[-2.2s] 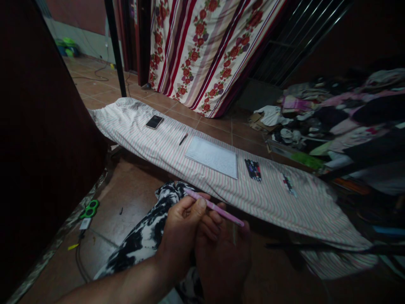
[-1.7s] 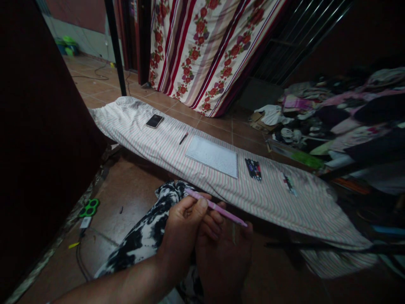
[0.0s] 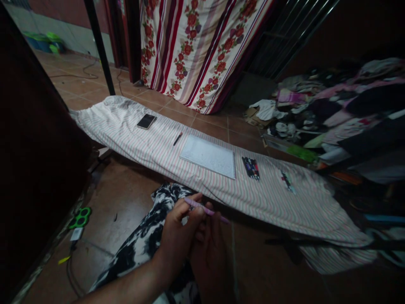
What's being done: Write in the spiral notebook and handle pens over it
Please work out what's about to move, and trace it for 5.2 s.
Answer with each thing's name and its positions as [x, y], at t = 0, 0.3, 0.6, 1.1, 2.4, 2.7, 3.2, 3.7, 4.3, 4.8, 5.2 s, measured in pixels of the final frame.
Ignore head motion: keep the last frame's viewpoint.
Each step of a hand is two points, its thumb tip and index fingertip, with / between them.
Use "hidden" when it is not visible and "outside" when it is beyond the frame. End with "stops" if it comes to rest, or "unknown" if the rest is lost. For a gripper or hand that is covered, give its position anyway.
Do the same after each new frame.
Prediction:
pink pen: [207, 211] [227, 197] [236, 174] [215, 141] [201, 154] [202, 154] [201, 154] [200, 154] [199, 155] [199, 153] [209, 158]
left hand: [204, 208]/[205, 202] [196, 196]/[198, 191] [189, 174]/[193, 172] [186, 160]/[189, 160] [179, 165]/[186, 160] stops
right hand: [213, 213]/[200, 207] [229, 194]/[222, 198] [229, 165]/[225, 167] [203, 136]/[204, 137] [192, 152]/[191, 155] [193, 151]/[192, 154] [192, 151]/[191, 154] [192, 152]/[190, 154] [191, 152]/[189, 154] [191, 152]/[190, 155] [199, 152]/[201, 152]

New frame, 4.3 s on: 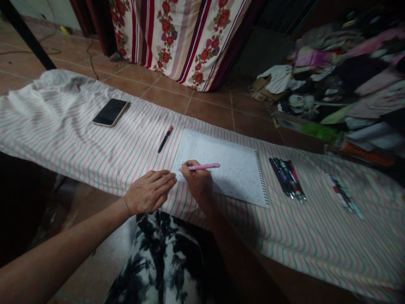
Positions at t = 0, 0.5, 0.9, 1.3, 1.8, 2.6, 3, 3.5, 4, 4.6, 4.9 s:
pink pen: [200, 167] [200, 165] [221, 180] [238, 204] [320, 264] outside outside [392, 207] [367, 202] [358, 198] [358, 198]
left hand: [166, 193]/[178, 181] [166, 193]/[178, 181] [166, 194]/[178, 182] [167, 192]/[175, 181] [169, 173]/[166, 175] unknown
right hand: [185, 165]/[183, 168] [186, 165]/[185, 169] [200, 171]/[203, 169] [215, 194]/[217, 189] [288, 248]/[275, 238] [397, 236]/outside [392, 232]/[404, 233] [380, 221]/[384, 219] [375, 218]/[372, 213] [374, 217]/[364, 209] [321, 209]/[309, 198]

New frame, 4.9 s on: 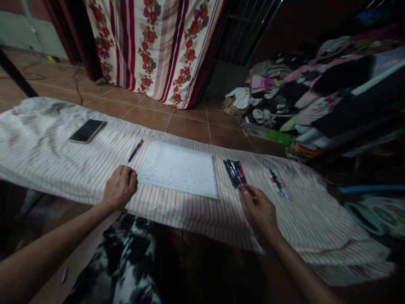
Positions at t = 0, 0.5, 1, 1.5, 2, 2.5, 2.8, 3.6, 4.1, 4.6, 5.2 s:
black pen: [135, 151] [135, 150] [125, 174] outside outside outside hidden outside outside outside outside
orange pen cap: [141, 142] [141, 142] [133, 159] [144, 296] outside outside outside outside outside outside outside
left hand: [134, 174]/[133, 175] [135, 158]/[132, 156] [118, 192]/[121, 191] outside unknown
right hand: [248, 192]/[244, 186] [215, 213]/[212, 208] [202, 220]/[198, 212] outside unknown

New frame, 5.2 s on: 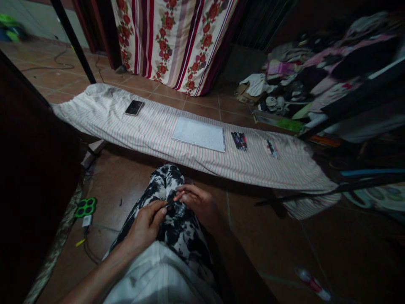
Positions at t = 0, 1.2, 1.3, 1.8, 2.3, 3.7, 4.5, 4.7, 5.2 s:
black pen: [170, 202] [168, 203] [168, 202] [167, 201] [163, 200] [156, 198] stops
orange pen cap: [178, 196] [177, 197] [177, 196] [176, 193] [173, 192] [168, 190] [172, 186] [171, 186] [169, 184]
left hand: [167, 208]/[172, 208] [165, 207]/[169, 209] [165, 208]/[170, 209] [164, 207]/[168, 209] [159, 206]/[165, 205] [158, 199]/[164, 193] [161, 196]/[165, 191] stops
right hand: [182, 196]/[177, 189] [180, 196]/[179, 183] [179, 193]/[179, 190] [181, 193]/[177, 184] [178, 187]/[175, 187] [171, 185]/[168, 180] [172, 183]/[170, 180] [172, 182]/[170, 180] [173, 178]/[173, 174]

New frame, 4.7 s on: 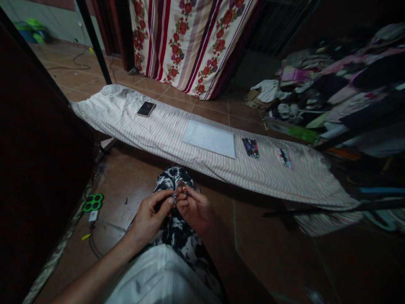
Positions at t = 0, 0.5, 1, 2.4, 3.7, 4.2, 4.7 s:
orange pen cap: [183, 189] [182, 187] [185, 185] [184, 126] [193, 124] [198, 133] [195, 151]
left hand: [175, 200]/[178, 194] [174, 197]/[176, 193] [174, 194]/[176, 191] [174, 157]/[176, 160] [179, 158]/[181, 162] [173, 168]/[177, 164] [177, 176]/[179, 168]
right hand: [183, 186]/[182, 183] [187, 182]/[186, 178] [190, 179]/[188, 176] [182, 128]/[181, 127] [192, 122]/[189, 117] [199, 126]/[196, 123] [202, 141]/[201, 139]

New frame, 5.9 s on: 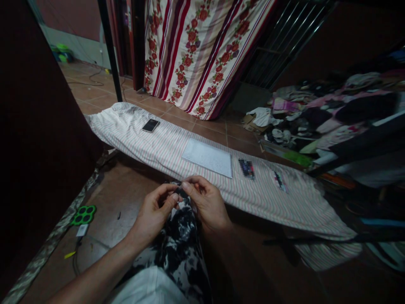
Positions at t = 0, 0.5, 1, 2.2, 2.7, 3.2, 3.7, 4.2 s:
black pen: [175, 190] [175, 191] [177, 188] [178, 186] [174, 187] [173, 187] [180, 180] [184, 160]
orange pen cap: [179, 199] [178, 200] [176, 201] [175, 203] [173, 202] [174, 201] [173, 192] hidden
left hand: [181, 194]/[182, 190] [180, 195]/[180, 191] [178, 196]/[178, 191] [177, 196]/[177, 192] [175, 195]/[175, 191] [176, 193]/[176, 190] [178, 189]/[177, 186] [183, 167]/[181, 166]
right hand: [183, 184]/[184, 184] [186, 182]/[184, 180] [187, 178]/[187, 178] [189, 173]/[190, 176] [186, 177]/[186, 174] [182, 181]/[180, 181] [187, 173]/[187, 174] [193, 152]/[192, 154]

